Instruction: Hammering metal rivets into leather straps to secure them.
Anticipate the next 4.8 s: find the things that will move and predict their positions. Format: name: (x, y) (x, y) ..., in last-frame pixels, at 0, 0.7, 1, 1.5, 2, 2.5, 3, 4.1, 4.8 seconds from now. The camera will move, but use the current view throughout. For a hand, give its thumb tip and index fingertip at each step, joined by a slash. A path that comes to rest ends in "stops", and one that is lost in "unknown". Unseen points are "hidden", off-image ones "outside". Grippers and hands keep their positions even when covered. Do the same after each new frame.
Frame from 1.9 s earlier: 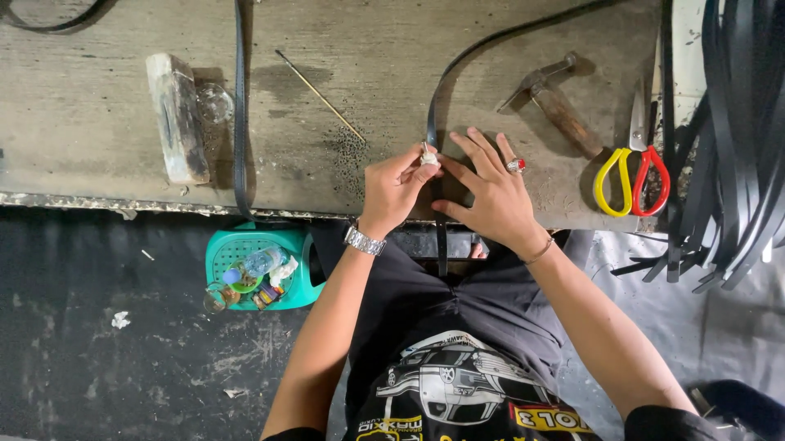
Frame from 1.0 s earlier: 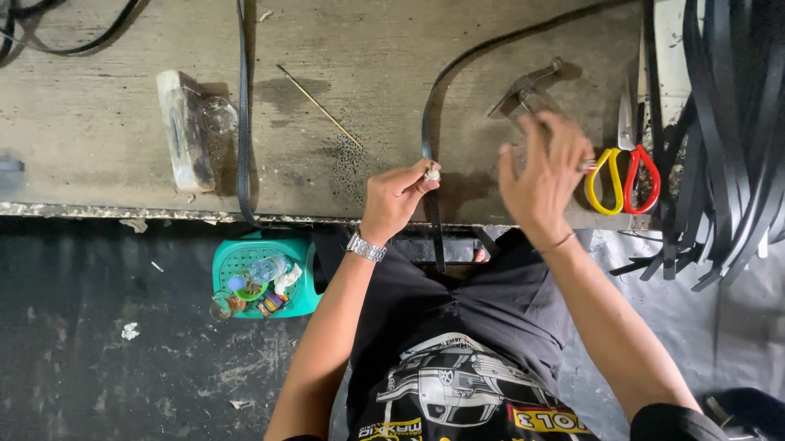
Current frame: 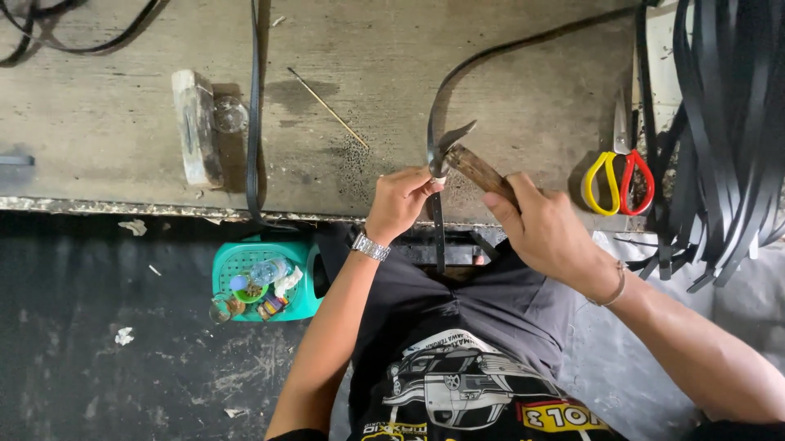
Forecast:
wooden-handled hammer: (476, 169) (549, 111) (549, 111) (549, 111) (549, 111) (549, 111) (549, 111) (543, 121) (475, 167)
metal punch wrapped in white tape: (438, 180) (434, 171) (409, 137) (417, 147) (393, 141) (426, 153) (429, 155) (439, 167) (441, 172)
left hand: (443, 184)/(443, 168) (441, 178)/(440, 162) (409, 139)/(411, 127) (421, 152)/(421, 138) (394, 143)/(396, 130) (433, 159)/(430, 143) (436, 160)/(433, 144) (447, 173)/(446, 159) (448, 177)/(449, 158)
right hand: (488, 197)/(508, 197) (444, 188)/(447, 143) (430, 199)/(433, 159) (429, 198)/(432, 154) (423, 211)/(435, 149) (427, 212)/(435, 151) (427, 211)/(436, 152) (527, 143)/(559, 136) (477, 193)/(501, 195)

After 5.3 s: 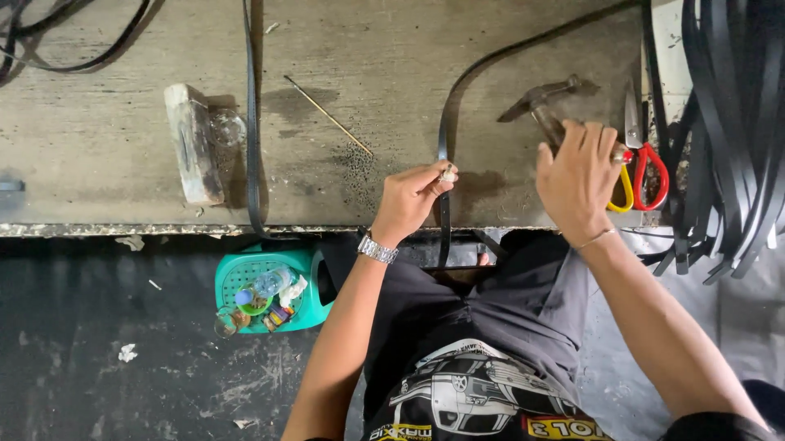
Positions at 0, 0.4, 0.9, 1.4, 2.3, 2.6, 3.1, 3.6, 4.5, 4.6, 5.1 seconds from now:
wooden-handled hammer: (547, 120) (553, 121) (553, 121) (553, 121) (515, 128) (480, 165) (495, 156) (559, 116) stops
metal punch wrapped in white tape: (449, 175) (422, 156) (427, 158) (430, 158) (442, 169) (444, 172) (444, 169) (442, 168) (423, 142) (425, 142) (431, 143)
long black leather strap: (454, 87) (447, 102) (444, 110) (447, 108) (447, 108) (447, 108) (447, 108) (447, 108) (449, 105) stops
left hand: (457, 182)/(454, 168) (424, 159)/(428, 151) (431, 162)/(430, 146) (435, 162)/(434, 147) (447, 175)/(442, 160) (447, 178)/(447, 164) (449, 178)/(446, 164) (453, 176)/(448, 160) (427, 146)/(428, 131) (430, 146)/(431, 131) (434, 145)/(434, 132)
right hand: (545, 153)/(565, 130) (442, 192)/(446, 164) (438, 202)/(445, 169) (441, 203)/(447, 170) (523, 148)/(538, 173) (492, 191)/(519, 197) (507, 185)/(527, 200) (501, 160)/(507, 134) (438, 195)/(444, 157) stops

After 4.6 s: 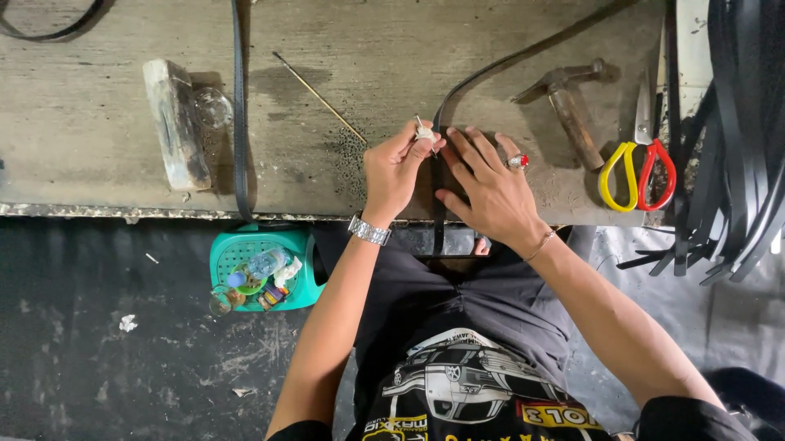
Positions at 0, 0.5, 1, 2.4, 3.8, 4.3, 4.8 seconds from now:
wooden-handled hammer: (569, 113) (569, 113) (569, 113) (569, 113) (490, 149) (499, 144) (532, 104)
metal punch wrapped in white tape: (423, 132) (429, 134) (431, 137) (432, 138) (440, 149) stops
left hand: (429, 138)/(430, 120) (433, 137)/(434, 122) (435, 140)/(436, 124) (436, 141)/(435, 124) (442, 155)/(441, 133) stops
right hand: (435, 189)/(443, 150) (435, 188)/(446, 150) (434, 189)/(445, 151) (435, 190)/(446, 150) (489, 183)/(516, 173) (504, 175)/(523, 163) (506, 152)/(518, 126)

